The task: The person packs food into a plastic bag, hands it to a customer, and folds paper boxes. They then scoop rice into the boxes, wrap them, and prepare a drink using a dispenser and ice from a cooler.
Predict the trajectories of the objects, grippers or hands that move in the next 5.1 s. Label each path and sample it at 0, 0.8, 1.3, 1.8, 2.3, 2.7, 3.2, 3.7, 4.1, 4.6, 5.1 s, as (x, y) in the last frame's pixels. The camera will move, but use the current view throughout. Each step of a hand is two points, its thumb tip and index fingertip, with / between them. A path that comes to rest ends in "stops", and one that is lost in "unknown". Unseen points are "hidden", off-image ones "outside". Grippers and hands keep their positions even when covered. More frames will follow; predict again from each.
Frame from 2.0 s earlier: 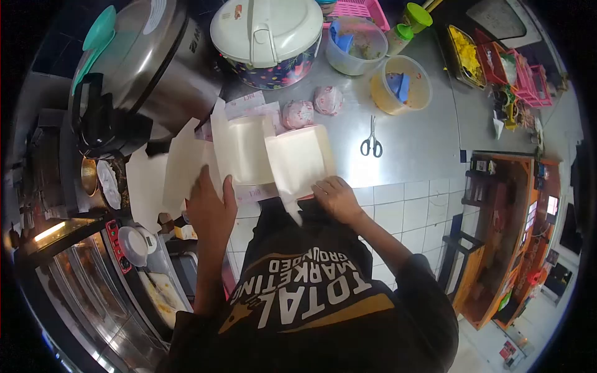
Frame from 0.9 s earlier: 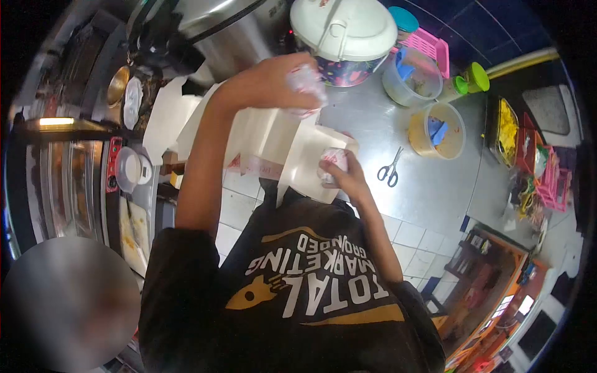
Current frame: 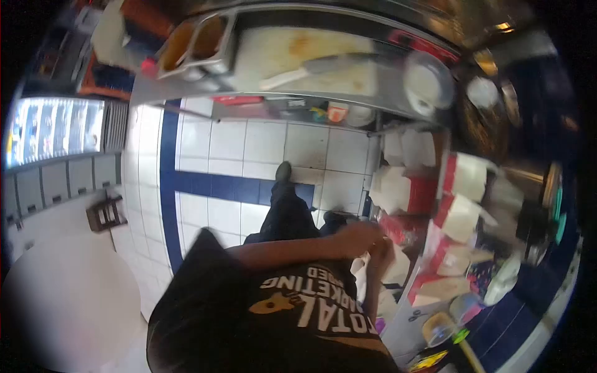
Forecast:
white wrapped rice ball: hidden hidden hidden hidden hidden hidden hidden hidden (278, 135) (416, 192) hidden
white wrapped rice ball: hidden hidden hidden hidden hidden hidden hidden (308, 85) (305, 166) (408, 243) hidden
dark gray rice cooler lid: (325, 100) (292, 73) (274, 49) (262, 68) (254, 84) (255, 86) (252, 89) (233, 83) (254, 98) hidden hidden
left hand: (372, 248)/(378, 235) (246, 151)/(244, 150) (263, 92)/(253, 80) (236, 87)/(232, 85) (237, 89)/(232, 86) (238, 89)/(233, 86) (239, 89)/(232, 85) (250, 88)/(238, 81) (274, 130)/(282, 129) (416, 201)/(426, 182) (455, 191)/(459, 185)
right hand: (379, 240)/(377, 241) (309, 76)/(321, 70) (294, 52)/(296, 47) (300, 73)/(301, 64) (299, 71)/(302, 63) (298, 72)/(301, 65) (294, 72)/(297, 65) (297, 76)/(304, 73) (303, 144)/(305, 147) (428, 237)/(421, 226) (450, 215)/(453, 221)

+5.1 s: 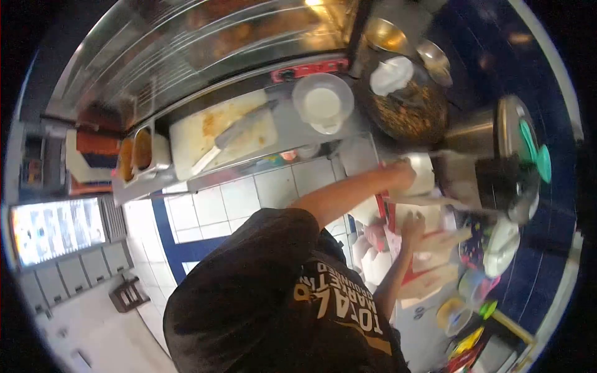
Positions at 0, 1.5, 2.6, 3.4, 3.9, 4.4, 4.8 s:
left hand: (399, 190)/(405, 180) (234, 131)/(236, 127) (238, 157)/(235, 146) (237, 186)/(237, 176) (199, 160)/(191, 148) (203, 152)/(204, 151) (205, 158)/(202, 147)
right hand: (408, 213)/(416, 215) (245, 103)/(242, 109) (233, 90)/(232, 104) (224, 102)/(212, 121) (229, 122)/(210, 139) (227, 140)/(219, 150) (243, 136)/(239, 139)

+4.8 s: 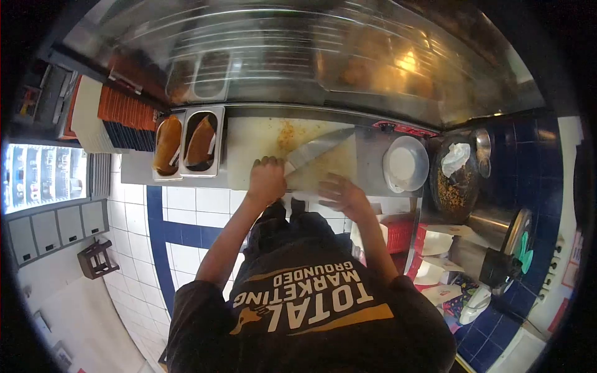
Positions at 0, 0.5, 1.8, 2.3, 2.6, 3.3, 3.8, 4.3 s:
left hand: (281, 179)/(279, 164) (273, 175)/(269, 162) (69, 200)/(69, 200) (36, 174)/(29, 181) (34, 147)/(27, 151) unknown
right hand: (342, 179)/(327, 174) (321, 171)/(323, 161) (22, 172)/(24, 175) (30, 152)/(27, 142) (36, 129)/(34, 120) unknown

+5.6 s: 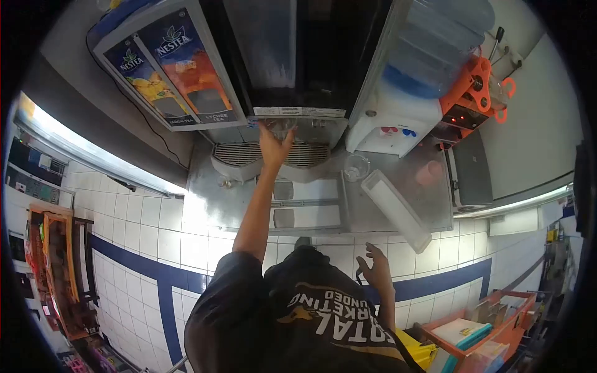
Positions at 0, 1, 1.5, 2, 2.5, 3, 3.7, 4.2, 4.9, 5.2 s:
clear plastic cup: (278, 128) (279, 129) (279, 129) (279, 130) (279, 130) (291, 143) (439, 157) (456, 145) (449, 145) (449, 147)
pink plastic cup: (429, 173) (429, 173) (429, 173) (429, 173) (429, 173) (422, 168) (420, 164) stops
gray ice cooler lid with white underside: (471, 170) (471, 170) (471, 170) (471, 170) (471, 170) (471, 170) (471, 170) (471, 164) (496, 158) (499, 164)
left hand: (295, 129)/(269, 118) (295, 128)/(268, 116) (296, 127)/(269, 115) (296, 127)/(272, 116) (298, 127)/(275, 116) (312, 144)/(281, 135) (452, 166)/(441, 141) (464, 153)/(458, 134) (456, 152)/(451, 139) (469, 167)/(469, 157)
right hand: (358, 260)/(368, 244) (357, 256)/(365, 242) (357, 256)/(364, 243) (355, 254)/(363, 242) (400, 221)/(410, 210) (414, 177)/(423, 161) (454, 163)/(451, 159) (460, 184)/(464, 172) (517, 171)/(520, 161) (519, 162)/(524, 156)

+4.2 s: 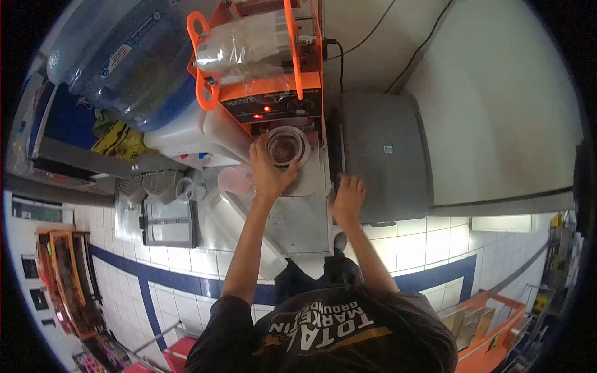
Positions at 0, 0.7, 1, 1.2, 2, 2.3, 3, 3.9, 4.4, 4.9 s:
gray ice cooler lid with white underside: (384, 157) (439, 142) (449, 149) (451, 145) stops
metal ice scoop: hidden (357, 140) (357, 140) (355, 135) (382, 139) (371, 143) (353, 149) (339, 163) (306, 143) (380, 139)
left hand: (293, 159)/(266, 135) (290, 157)/(271, 141) (308, 178)/(302, 164) (350, 192)/(349, 179) (363, 184)/(362, 176) (364, 189)/(363, 182) (365, 183)/(364, 176) (320, 153)/(309, 143) (266, 142)/(273, 131) (253, 169)/(255, 159)
right hand: (332, 195)/(339, 178) (454, 171)/(463, 151) (464, 153)/(476, 139) (372, 130)/(371, 124) (386, 132)/(391, 122) (374, 137)/(380, 129) (361, 135)/(360, 136) (358, 161)/(353, 157) (316, 146)/(330, 126) (393, 139)/(397, 129)

